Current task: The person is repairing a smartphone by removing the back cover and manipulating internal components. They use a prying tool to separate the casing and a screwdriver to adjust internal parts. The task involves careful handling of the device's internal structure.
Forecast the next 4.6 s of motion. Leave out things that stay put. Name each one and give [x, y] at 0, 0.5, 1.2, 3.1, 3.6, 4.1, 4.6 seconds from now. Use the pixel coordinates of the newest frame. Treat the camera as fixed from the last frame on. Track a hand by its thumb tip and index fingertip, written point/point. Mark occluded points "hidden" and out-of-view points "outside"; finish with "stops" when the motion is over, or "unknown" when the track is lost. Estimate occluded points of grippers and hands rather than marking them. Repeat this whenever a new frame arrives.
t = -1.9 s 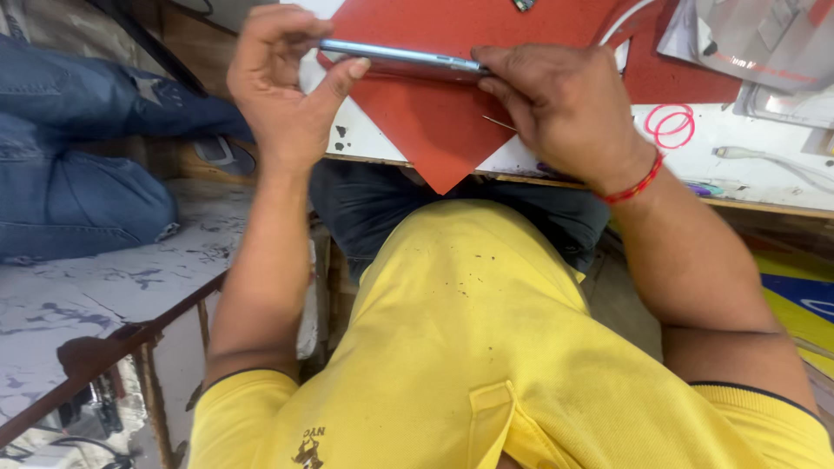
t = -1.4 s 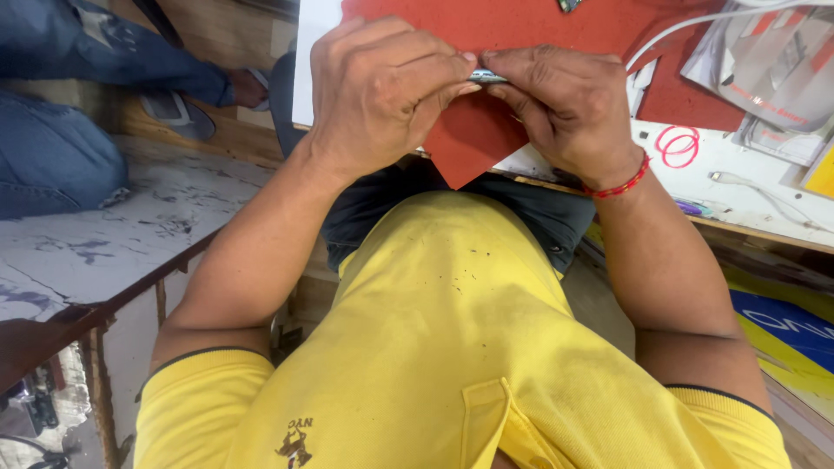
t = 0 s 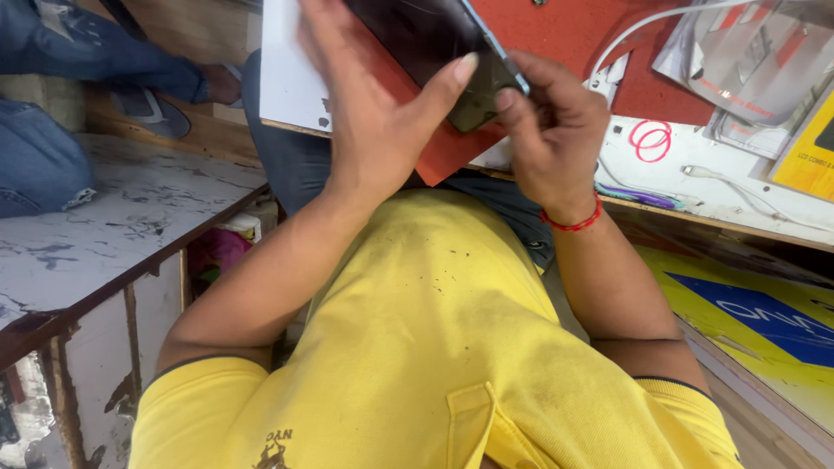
smartphone with cracked black screen: [437, 46] [447, 92] [454, 102] [490, 19] [497, 28] [487, 31] [455, 42]
blue phone back cover: [485, 36] [489, 91] [493, 101] [536, 43] [537, 55] [533, 45] [508, 60]
left hand: [465, 59]/outside [442, 78]/[487, 46] [442, 71]/[491, 56] [497, 66]/outside [494, 75]/outside [499, 75]/outside unknown
right hand: [503, 92]/[507, 58] [523, 109]/[496, 90] [527, 123]/[507, 103] [548, 43]/outside [538, 53]/outside [535, 45]/outside [536, 46]/outside

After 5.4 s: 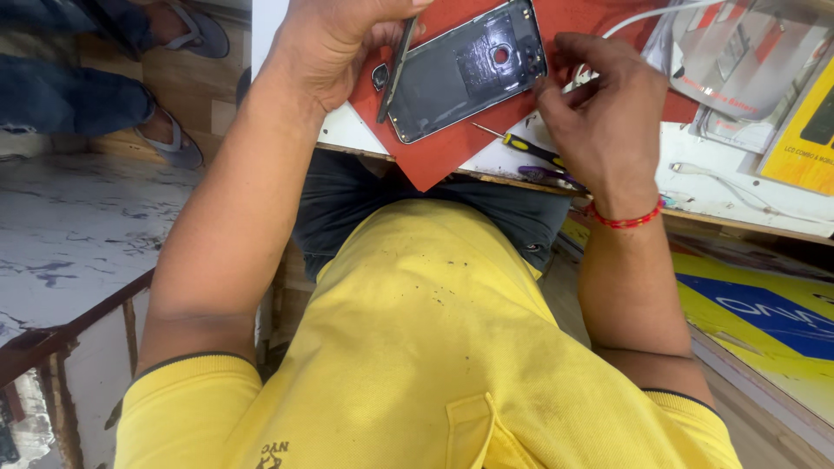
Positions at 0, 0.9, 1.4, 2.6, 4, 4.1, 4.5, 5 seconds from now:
smartphone with cracked black screen: [397, 63] [401, 61] [401, 61] [466, 53] [483, 74] [497, 94] [506, 108] [481, 108]
blue phone back cover: [465, 72] [445, 78] [448, 77] [484, 96] [487, 32] [508, 72] [514, 101] [487, 84]
left hand: [414, 2]/outside outside/[403, 1] [422, 2]/[426, 6] [460, 68]/[438, 14] [474, 107]/[455, 49] [485, 118]/[473, 73] [506, 124]/[496, 94] [486, 104]/[470, 69]
right hand: [548, 77]/[558, 38] [490, 22]/[472, 12] [498, 25]/[479, 11] [521, 37]/[534, 48] [529, 82]/[556, 39] [540, 84]/[560, 40] [549, 100]/[557, 82] [531, 100]/[539, 82]

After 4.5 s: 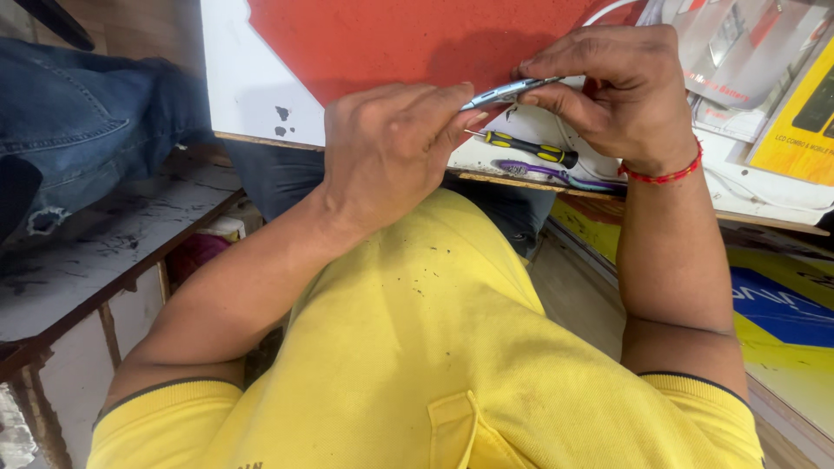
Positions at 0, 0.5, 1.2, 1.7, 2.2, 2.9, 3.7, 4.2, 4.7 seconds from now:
smartphone with cracked black screen: [482, 102] [456, 104] [446, 113] [457, 95] [474, 92] [424, 52] [396, 96] [413, 83] [421, 82]
blue phone back cover: [489, 95] [459, 78] [445, 106] [464, 90] [480, 90] [445, 39] [428, 87] [457, 76] [469, 79]
left hand: [481, 119]/[469, 89] [457, 100]/[439, 64] [420, 116]/[418, 96] [420, 91]/[440, 80] [434, 91]/[444, 87] [433, 71]/outside [434, 122]/[399, 80] [454, 124]/[408, 55] [460, 137]/[410, 45]
right hand: [528, 91]/[535, 72] [508, 92]/[515, 73] [477, 118]/[481, 96] [497, 89]/[497, 83] [502, 87]/[507, 84] [474, 98]/[487, 70] [457, 137]/[449, 134] [475, 125]/[465, 84] [476, 119]/[471, 46]

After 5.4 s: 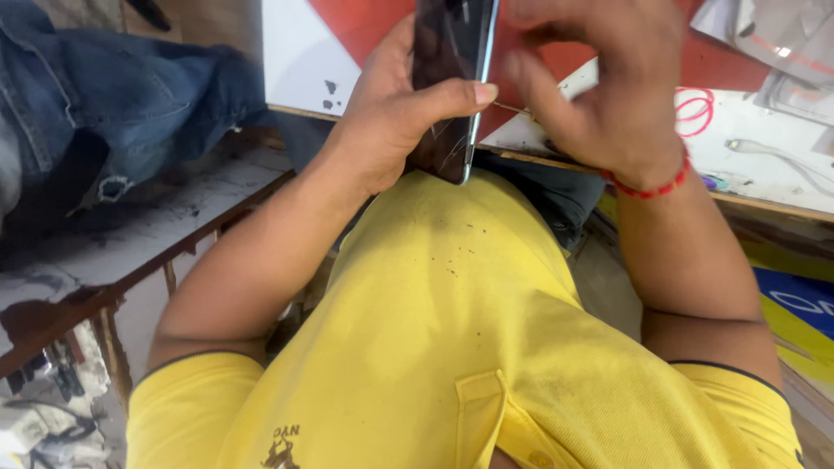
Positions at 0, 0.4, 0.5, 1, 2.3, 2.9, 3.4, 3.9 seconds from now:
smartphone with cracked black screen: [450, 68] [483, 80] [478, 78] [455, 62] [422, 40] [440, 62] [493, 52] [450, 51]
blue phone back cover: [485, 63] [518, 71] [512, 71] [473, 59] [444, 37] [441, 55] [497, 44] [450, 34]
left hand: [482, 90]/[472, 34] [488, 121]/[520, 58] [492, 119]/[517, 63] [462, 93]/[473, 25] [465, 100]/[428, 28] [420, 75]/[378, 13] [476, 57]/[474, 35] [432, 60]/[433, 20]
right hand: [513, 65]/[525, 40] [500, 102]/[520, 104] [497, 113]/[540, 108] [499, 122]/[490, 120] [469, 148]/[489, 103] [518, 87]/[524, 60] [543, 58]/[537, 38] [522, 55]/[519, 25]

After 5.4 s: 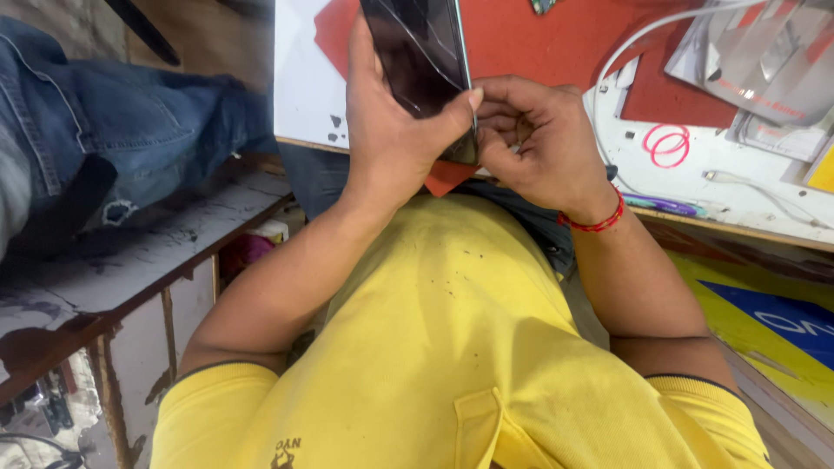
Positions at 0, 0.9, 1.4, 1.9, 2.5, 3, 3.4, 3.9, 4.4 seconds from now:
smartphone with cracked black screen: [420, 59] [418, 54] [421, 61] [420, 55] [455, 32] [479, 21] [478, 28] [499, 87] [480, 112]
blue phone back cover: [463, 52] [445, 44] [457, 55] [451, 47] [471, 32] [489, 19] [486, 27] [568, 61] [534, 128]
left hand: [472, 91]/[403, 5] [454, 64]/[407, 20] [460, 72]/[410, 21] [456, 57]/[404, 12] [438, 47]/outside [471, 50]/outside [468, 46]/outside [449, 77]/[502, 18] [495, 129]/[499, 42]
right hand: [486, 126]/[470, 93] [494, 119]/[476, 80] [479, 132]/[474, 95] [479, 121]/[477, 75] [517, 83]/[513, 31] [526, 83]/[496, 64] [526, 85]/[494, 60] [544, 80]/[555, 14] [526, 151]/[582, 67]

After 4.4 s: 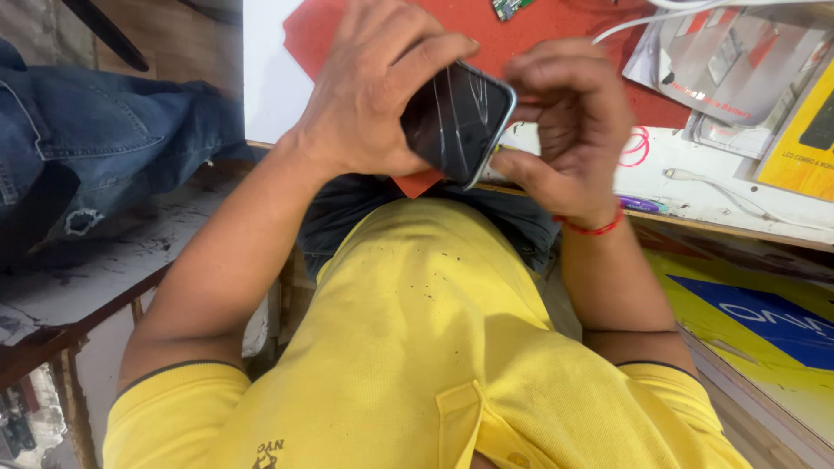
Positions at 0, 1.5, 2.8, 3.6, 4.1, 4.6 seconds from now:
smartphone with cracked black screen: [446, 117] [463, 76] [470, 77] [432, 69] [420, 79] [438, 93]
blue phone back cover: [496, 133] [481, 112] [518, 83] [469, 55] [460, 89] hidden
left hand: [460, 134]/[460, 52] [469, 121]/[450, 44] [480, 134]/[434, 5] [465, 72]/[434, 50] [445, 66]/[443, 46] [443, 125]/[466, 73]
right hand: [488, 153]/[536, 75] [501, 98]/[540, 52] [518, 86]/[542, 20] [471, 122]/[477, 60] [477, 116]/[492, 48] unknown

